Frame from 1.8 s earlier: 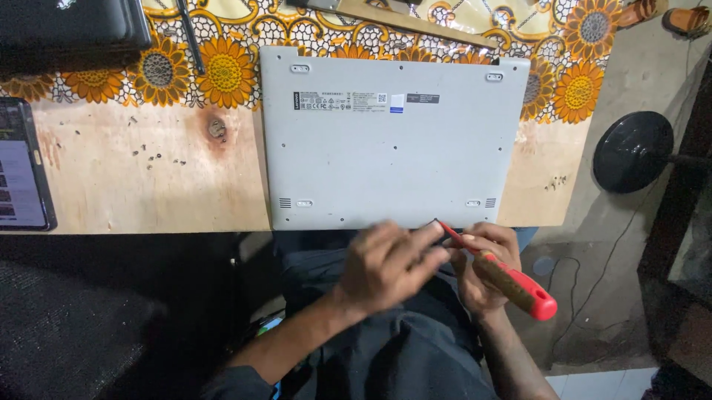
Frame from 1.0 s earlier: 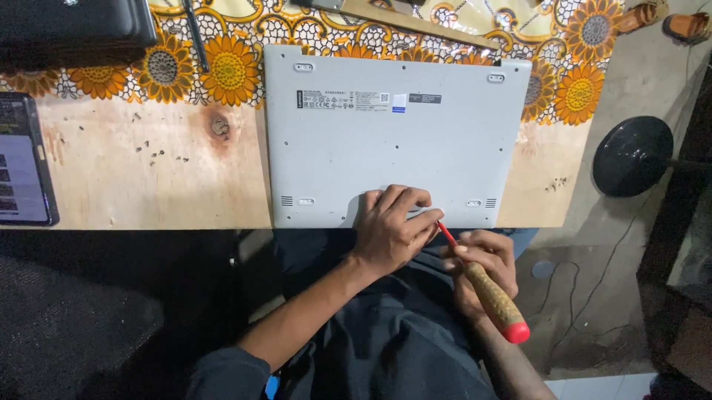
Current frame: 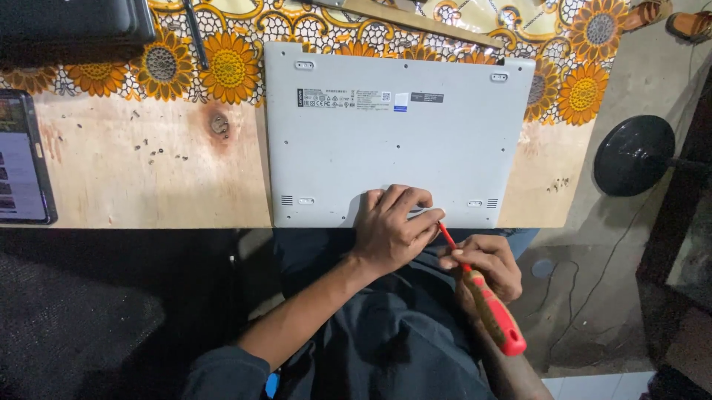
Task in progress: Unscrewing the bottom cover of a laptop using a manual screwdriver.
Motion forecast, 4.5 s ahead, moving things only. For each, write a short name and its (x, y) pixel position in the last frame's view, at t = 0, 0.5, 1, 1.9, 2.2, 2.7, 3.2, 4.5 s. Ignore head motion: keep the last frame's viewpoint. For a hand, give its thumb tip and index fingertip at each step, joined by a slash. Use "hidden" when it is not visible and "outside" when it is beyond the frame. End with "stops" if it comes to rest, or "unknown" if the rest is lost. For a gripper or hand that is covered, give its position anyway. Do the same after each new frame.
red and tan screwdriver: (483, 292) (499, 282) (497, 280) (511, 280) (511, 283) (558, 283) (548, 277) (456, 275)
left hand: (440, 215)/(436, 217) (441, 216)/(436, 218) (443, 217)/(435, 218) (441, 219)/(437, 222) (443, 214)/(429, 220) (451, 216)/(434, 219) (323, 179)/(318, 175) (216, 152)/(214, 143)
right hand: (458, 268)/(457, 255) (461, 258)/(460, 247) (455, 259)/(464, 248) (460, 245)/(472, 235) (461, 259)/(474, 243) (502, 250)/(516, 250) (498, 239)/(507, 243) (402, 246)/(406, 245)

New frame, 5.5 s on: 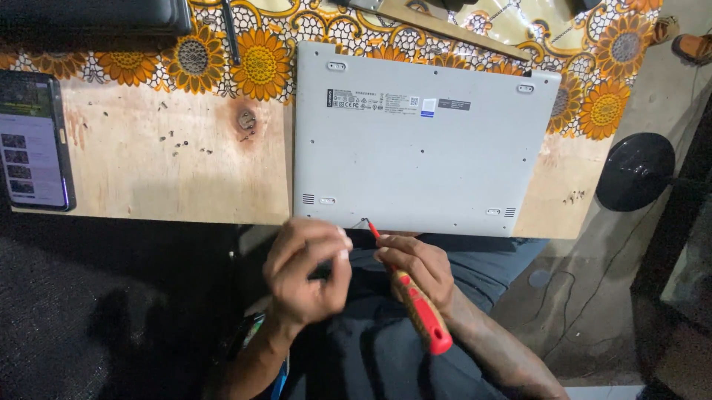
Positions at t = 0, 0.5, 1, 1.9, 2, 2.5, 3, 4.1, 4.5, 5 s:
red and tan screwdriver: (411, 291) (405, 292) (400, 293) (364, 289) (367, 290) (342, 275) (362, 279) (372, 297) (389, 293) (399, 290)
left hand: (343, 244)/(352, 250) (429, 366)/(452, 360) (425, 372)/(444, 359) (403, 334)/(362, 339) (408, 334)/(362, 339) (358, 336)/(361, 338) (376, 321)/(364, 312) (386, 288)/(368, 287) (365, 283)/(356, 275) (357, 234)/(353, 220)
right hand: (386, 271)/(375, 252) (386, 270)/(376, 255) (384, 270)/(371, 255) (352, 262)/(365, 255) (350, 260)/(364, 257) (351, 275)/(347, 259) (359, 273)/(357, 253) (365, 277)/(363, 257) (377, 268)/(367, 251) (377, 273)/(372, 256)

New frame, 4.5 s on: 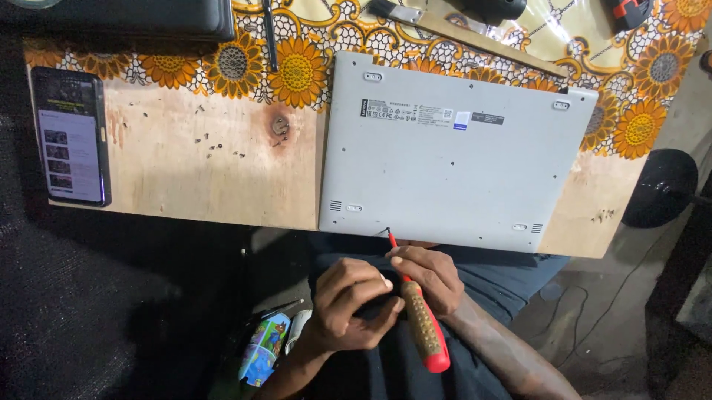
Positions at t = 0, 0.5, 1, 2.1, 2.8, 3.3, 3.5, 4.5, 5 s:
red and tan screwdriver: (417, 304) (428, 302) (432, 292) (460, 276) (476, 269) (493, 257) (491, 253) (476, 254) (398, 233)
left hand: (396, 294)/(387, 285) (386, 243)/(382, 229) (388, 240)/(381, 230) (393, 239)/(382, 233) (386, 233)/(385, 232) (280, 187)/(283, 182) (271, 163)/(271, 159) (274, 157)/(274, 150) (304, 222)/(317, 211)
right hand: (405, 279)/(396, 261) (405, 284)/(400, 266) (398, 268)/(401, 258) (404, 248)/(409, 242) (415, 248)/(416, 239) (434, 234)/(436, 227) (433, 233)/(436, 227) (420, 237)/(423, 228) (357, 244)/(352, 228)

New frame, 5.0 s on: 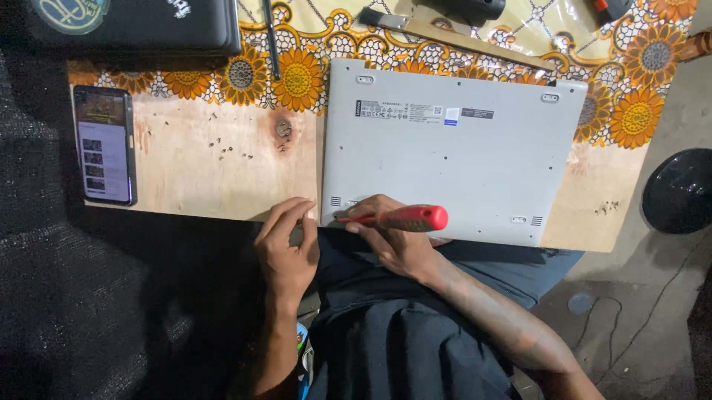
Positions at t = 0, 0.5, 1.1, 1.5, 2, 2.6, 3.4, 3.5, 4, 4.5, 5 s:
red and tan screwdriver: (392, 219) (365, 246) (304, 276) (297, 275) (323, 268) (307, 277) (315, 275) (308, 277) (328, 291) (367, 299) (379, 296)
left hand: (305, 211)/(316, 201) (322, 255)/(334, 242) (311, 314)/(300, 297) (320, 302)/(263, 300) (323, 252)/(313, 234) (335, 229)/(337, 225) (342, 228)/(336, 225) (342, 232)/(335, 223) (340, 228)/(335, 218) (339, 227)/(331, 215) (331, 219)/(336, 215)
right hand: (352, 229)/(348, 215) (343, 244)/(344, 237) (328, 244)/(319, 232) (322, 249)/(316, 233) (342, 244)/(320, 229) (328, 249)/(313, 235) (330, 250)/(315, 236) (331, 258)/(311, 240) (342, 276)/(318, 258) (357, 284)/(337, 266) (367, 283)/(346, 267)

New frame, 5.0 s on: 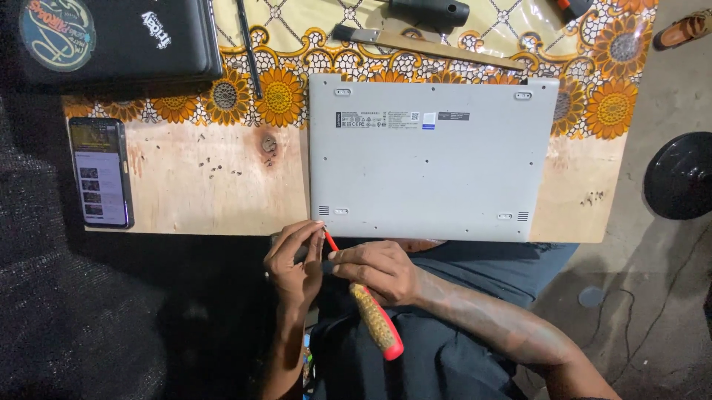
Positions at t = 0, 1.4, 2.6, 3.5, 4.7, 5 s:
red and tan screwdriver: (365, 299) (435, 232) (344, 162) (315, 161) (313, 165) (298, 164)
left hand: (319, 228)/(324, 224) (259, 158)/(264, 156) (332, 188)/(342, 160) (305, 177)/(318, 155) (300, 186)/(302, 172) (301, 186)/(293, 174)
right hand: (351, 287)/(332, 273) (418, 231)/(397, 211) (336, 165)/(328, 152) (337, 161)/(319, 149) (328, 170)/(325, 175) (313, 168)/(296, 157)

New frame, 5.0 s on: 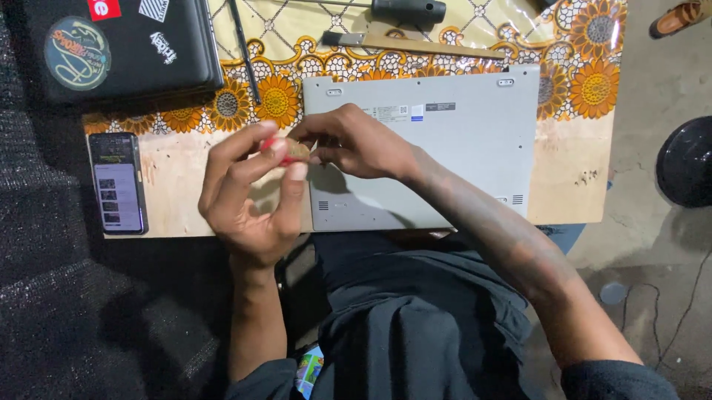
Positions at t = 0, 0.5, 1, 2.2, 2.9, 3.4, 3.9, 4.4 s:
red and tan screwdriver: (294, 150) (295, 152) (292, 158) (293, 161) (280, 173) (396, 99) (415, 115) (427, 115)
left hand: (294, 162)/(285, 151) (281, 164)/(274, 147) (291, 167)/(267, 151) (290, 169)/(270, 141) (306, 171)/(245, 124) (314, 174)/(315, 161) (329, 168)/(331, 163) (322, 172)/(318, 165)
right hand: (310, 159)/(294, 149) (314, 160)/(300, 155) (318, 157)/(284, 146) (304, 165)/(299, 160) (302, 167)/(302, 163) (353, 138)/(352, 128) (368, 146)/(369, 131) (380, 141)/(383, 126)

